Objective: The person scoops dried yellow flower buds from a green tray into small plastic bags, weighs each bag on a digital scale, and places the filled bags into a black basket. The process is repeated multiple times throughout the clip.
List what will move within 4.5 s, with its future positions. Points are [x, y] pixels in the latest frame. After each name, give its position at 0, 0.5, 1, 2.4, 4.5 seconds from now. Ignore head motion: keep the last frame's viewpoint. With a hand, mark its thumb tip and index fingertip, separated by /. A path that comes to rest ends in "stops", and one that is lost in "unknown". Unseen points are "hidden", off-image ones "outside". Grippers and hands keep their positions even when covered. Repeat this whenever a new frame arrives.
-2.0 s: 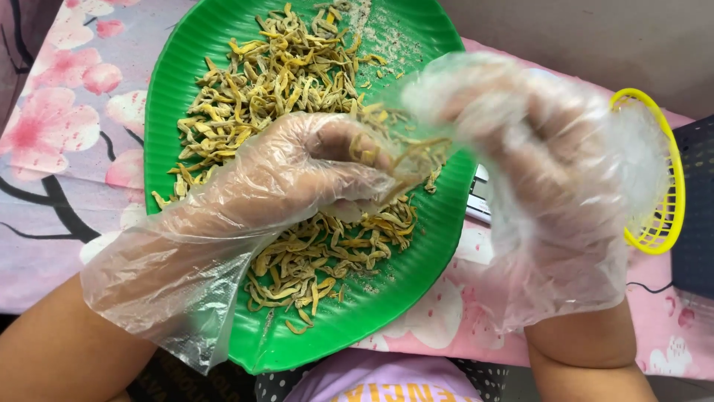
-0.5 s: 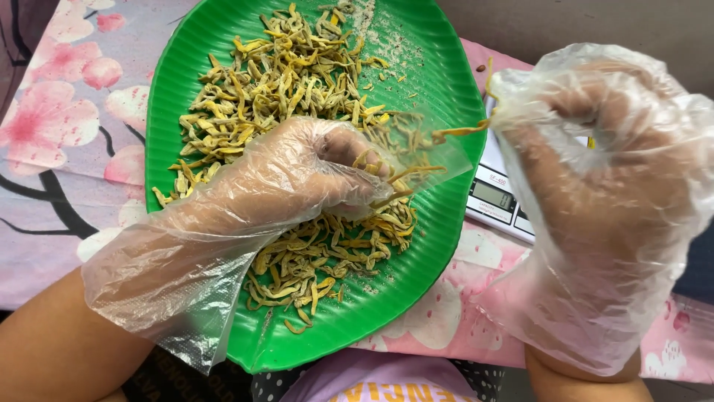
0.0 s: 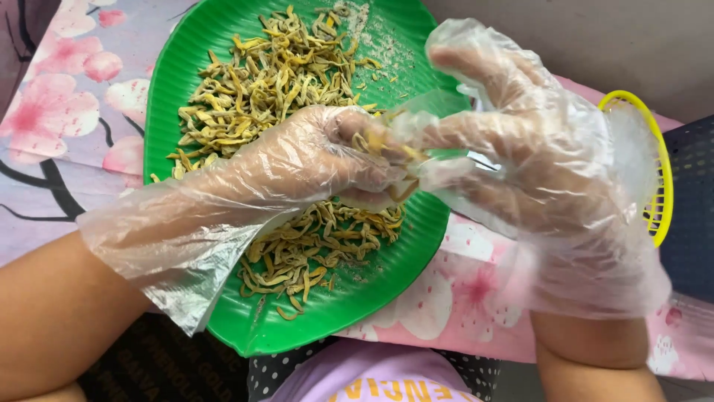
small clear plastic bag of dried buds: [402, 145] [474, 128] [565, 176] [602, 127] outside
left hand: [393, 179]/[405, 157] [463, 169]/[480, 134] [583, 173]/[571, 168] [552, 130]/[534, 136] outside
right hand: [443, 175]/[417, 128] [542, 109]/[512, 91] [646, 166]/[591, 150] [658, 80]/[661, 89] outside

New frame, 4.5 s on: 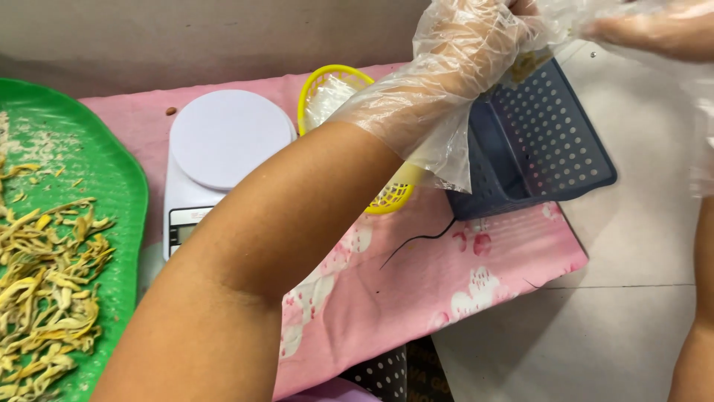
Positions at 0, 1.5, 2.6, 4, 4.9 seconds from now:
small clear plastic bag of dried buds: [533, 50] [472, 65] stops
small clear plastic bag: hidden hidden hidden [350, 176] [323, 157]
left hand: [537, 42]/[530, 43] [332, 76]/[339, 54] [331, 182]/[340, 180] [317, 223]/[329, 169] [308, 155]/[298, 157]
right hand: [585, 24]/[576, 34] [458, 149]/[457, 131] [350, 174]/[381, 165] [365, 192]/[367, 166] [319, 184]/[337, 189]

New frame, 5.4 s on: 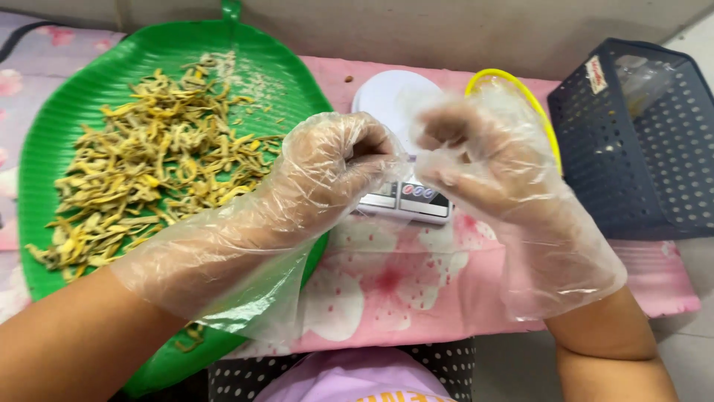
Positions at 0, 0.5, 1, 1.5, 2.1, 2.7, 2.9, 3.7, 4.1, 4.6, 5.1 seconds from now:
small clear plastic bag: [411, 165] [317, 132] [285, 128] [249, 104] [243, 103] [250, 118] [255, 127] [275, 135] [277, 119] [255, 116] [243, 105]
pinch of dried yellow buds: hidden hidden hidden hidden hidden [283, 101] [279, 101] [277, 107] [261, 99] hidden hidden
left hand: [388, 162]/[385, 167] [317, 141]/[307, 117] [269, 120]/[245, 142] [226, 98]/[212, 121] [217, 103]/[203, 126] [228, 110]/[210, 135] [233, 120]/[219, 144] [260, 129]/[250, 139] [260, 107]/[289, 108] [233, 88]/[277, 87] [242, 92]/[224, 82]
right hand: [427, 157]/[426, 141] [344, 115]/[381, 151] [314, 118]/[332, 151] [261, 197]/[274, 193] [283, 152]/[296, 138] [290, 109]/[324, 100] [284, 102]/[324, 101] [293, 106]/[321, 101] [286, 88]/[286, 89] [264, 113]/[263, 113] [267, 115]/[256, 107]

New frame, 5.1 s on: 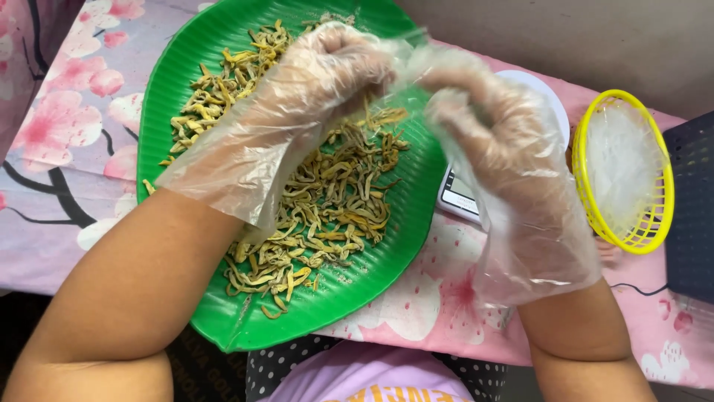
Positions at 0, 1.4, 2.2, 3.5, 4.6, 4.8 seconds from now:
small clear plastic bag: [393, 84] [396, 87] [402, 100] [420, 74] [370, 30] [364, 32]
left hand: [389, 68]/[366, 52] [384, 78]/[369, 67] [403, 76]/[381, 73] [427, 123]/[416, 99] [364, 31]/[337, 31] [354, 21]/[326, 28]
right hand: [434, 102]/[417, 90] [494, 83]/[513, 89] [453, 105]/[461, 110] [456, 79]/[464, 76] [447, 75]/[444, 84] [379, 146]/[386, 130]

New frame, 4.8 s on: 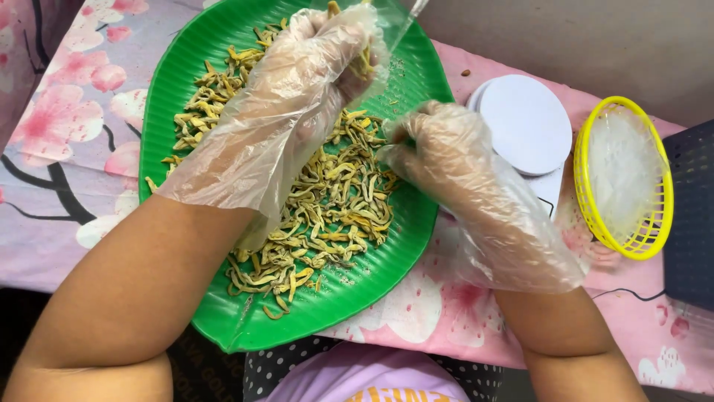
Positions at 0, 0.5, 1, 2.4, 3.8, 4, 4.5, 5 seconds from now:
small clear plastic bag: [374, 36] [397, 58] [431, 98] [459, 130] [391, 90] [421, 126] [437, 132] [454, 130]
left hand: [364, 25]/[336, 31] [382, 61]/[367, 52] [432, 121]/[411, 103] [453, 152]/[447, 113] [385, 124]/[373, 86] [407, 159]/[413, 115] [443, 127]/[435, 113] [451, 167]/[453, 142]
right hand: [385, 150]/[392, 134] [487, 98]/[499, 97] [490, 96]/[500, 96] [499, 81]/[523, 135] [512, 87]/[515, 82] [529, 84]/[527, 84] [470, 113]/[453, 103] [501, 91]/[486, 97]

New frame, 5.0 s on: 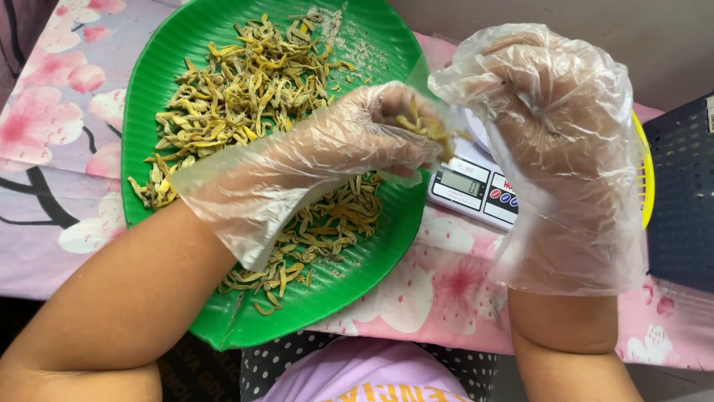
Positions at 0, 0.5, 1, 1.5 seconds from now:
small clear plastic bag: [430, 117] [520, 79] [519, 107] [519, 107]
left hand: [428, 154]/[430, 130] [432, 148]/[413, 144] [426, 142]/[418, 139] [493, 115]/[472, 127]
right hand: [470, 75]/[457, 82] [561, 73]/[593, 58] [580, 82]/[598, 51] [614, 95]/[614, 70]

